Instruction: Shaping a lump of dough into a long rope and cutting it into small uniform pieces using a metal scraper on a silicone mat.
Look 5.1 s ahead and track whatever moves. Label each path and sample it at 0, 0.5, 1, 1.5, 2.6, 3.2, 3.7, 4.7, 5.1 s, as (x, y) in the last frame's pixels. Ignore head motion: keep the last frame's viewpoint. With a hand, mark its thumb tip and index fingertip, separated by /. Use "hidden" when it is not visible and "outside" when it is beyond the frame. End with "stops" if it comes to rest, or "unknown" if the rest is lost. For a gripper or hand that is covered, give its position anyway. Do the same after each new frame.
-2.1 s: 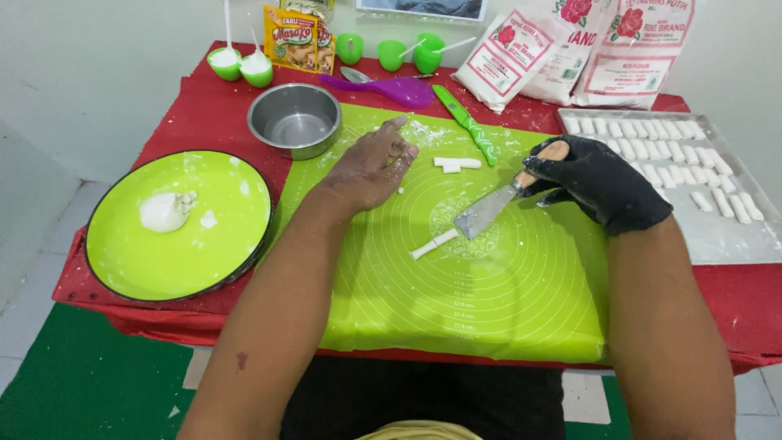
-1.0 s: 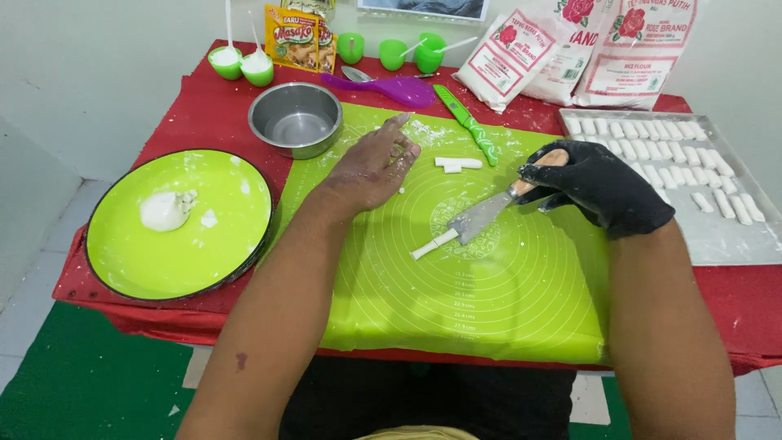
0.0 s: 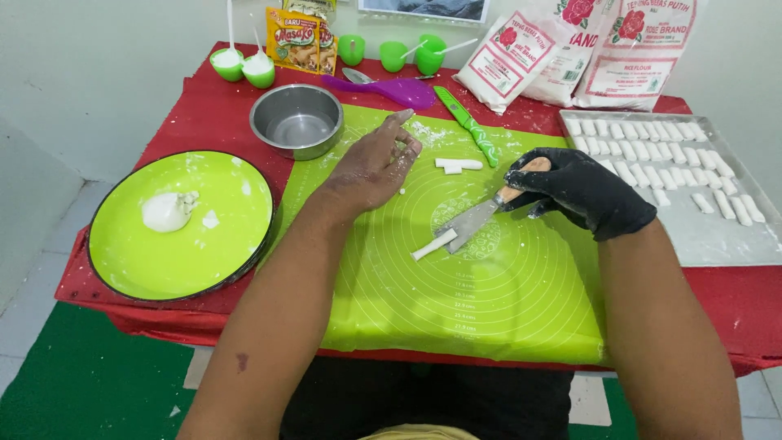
metal scraper with wooden handle: (494, 203) (494, 203) (530, 157) (638, 140) (658, 204) (642, 201) stops
short white dough piece: (445, 238) (447, 235) (465, 159) (584, 103) hidden (637, 191) stops
left hand: (419, 142)/(411, 114) (413, 141)/(409, 114) (418, 131)/(429, 113) (418, 149)/(421, 119) (424, 152)/(428, 127) (424, 153)/(429, 128) (425, 153)/(427, 128) (426, 154)/(423, 114) (427, 152)/(423, 117)
right hand: (509, 176)/(505, 181) (507, 174)/(507, 173) (551, 151)/(559, 145) (658, 185)/(650, 147) (676, 239)/(663, 201) (664, 233)/(642, 196) (667, 229)/(643, 195) (667, 235)/(643, 198) (671, 239)/(648, 202)

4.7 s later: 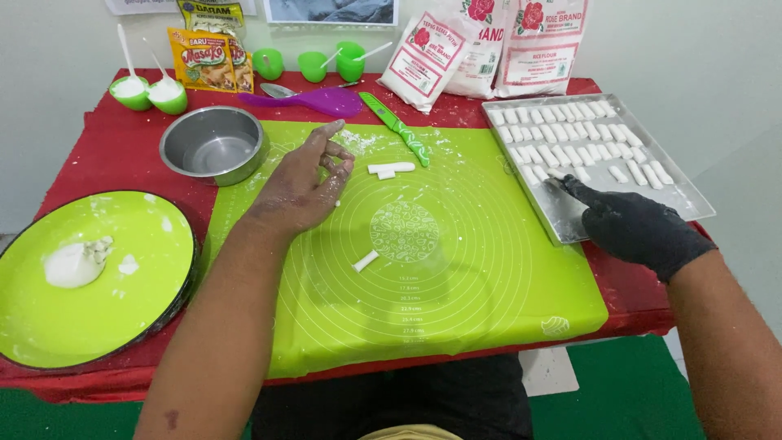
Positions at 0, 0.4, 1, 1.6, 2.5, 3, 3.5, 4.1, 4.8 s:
right hand: (588, 211)/(564, 178) (592, 213)/(570, 181) (592, 220)/(576, 183) (590, 201)/(567, 167) (586, 225)/(568, 179) (606, 214)/(575, 179) (603, 214)/(564, 181) (582, 208)/(580, 183) (603, 202)/(564, 182)

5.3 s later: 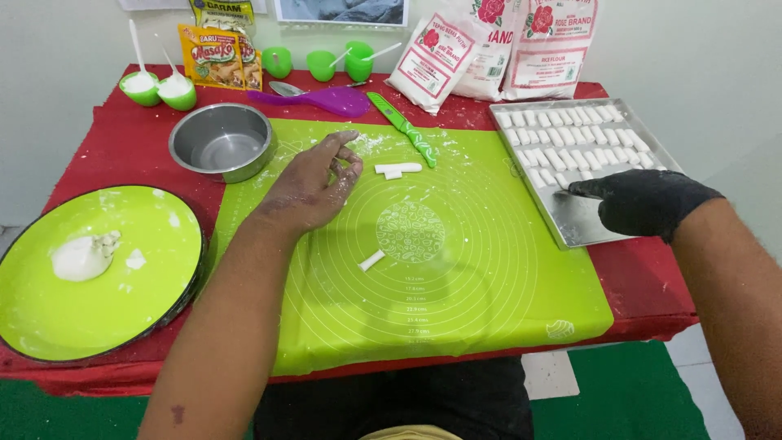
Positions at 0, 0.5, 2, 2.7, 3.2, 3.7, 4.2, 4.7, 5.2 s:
metal scraper with wooden handle: (568, 192) (571, 199) (432, 147) (418, 201) (417, 200) (420, 194) (414, 206) (403, 213) (443, 153)
short white dough piece with flared end: (373, 259) (373, 259) (373, 259) (373, 259) (373, 259) (371, 257) (368, 259) (372, 259) (391, 179)
left hand: (352, 166)/(355, 136) (358, 164)/(356, 138) (367, 155)/(376, 160) (359, 155)/(368, 158) (368, 165)/(379, 181) (373, 171)/(385, 204) (368, 165)/(388, 204) (353, 142)/(380, 167) (391, 209)/(383, 157)
right hand: (617, 203)/(566, 188) (610, 211)/(571, 199) (416, 146)/(417, 142) (406, 205)/(411, 200) (406, 209)/(411, 203) (407, 205)/(414, 195) (396, 216)/(403, 211) (393, 217)/(396, 218) (431, 156)/(435, 151)

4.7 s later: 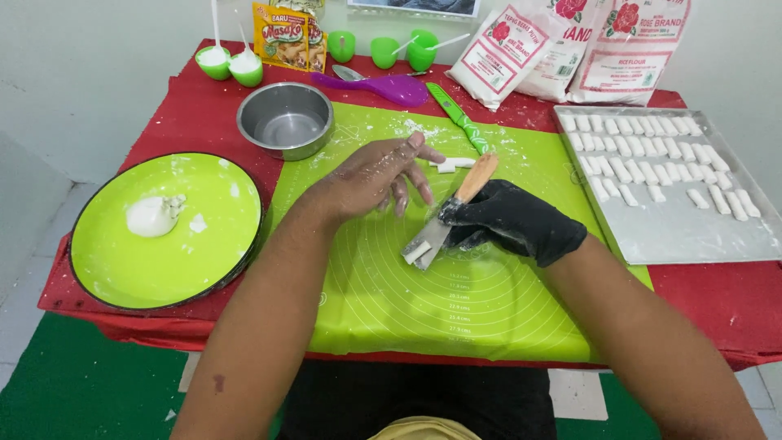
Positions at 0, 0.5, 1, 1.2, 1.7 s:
metal scraper with wooden handle: (452, 209) (501, 152) (502, 146) (513, 177) (591, 199)
short white dough piece with flared end: (417, 252) (444, 173) (440, 167) (448, 179) (566, 183)
left hand: (418, 131)/(437, 160) (446, 203)/(443, 150) (438, 182)/(436, 158) (446, 196)/(449, 168) (454, 200)/(456, 165)
right hand: (443, 212)/(444, 214) (489, 154)/(492, 149) (537, 126)/(536, 117) (540, 182)/(525, 165) (619, 224)/(592, 198)

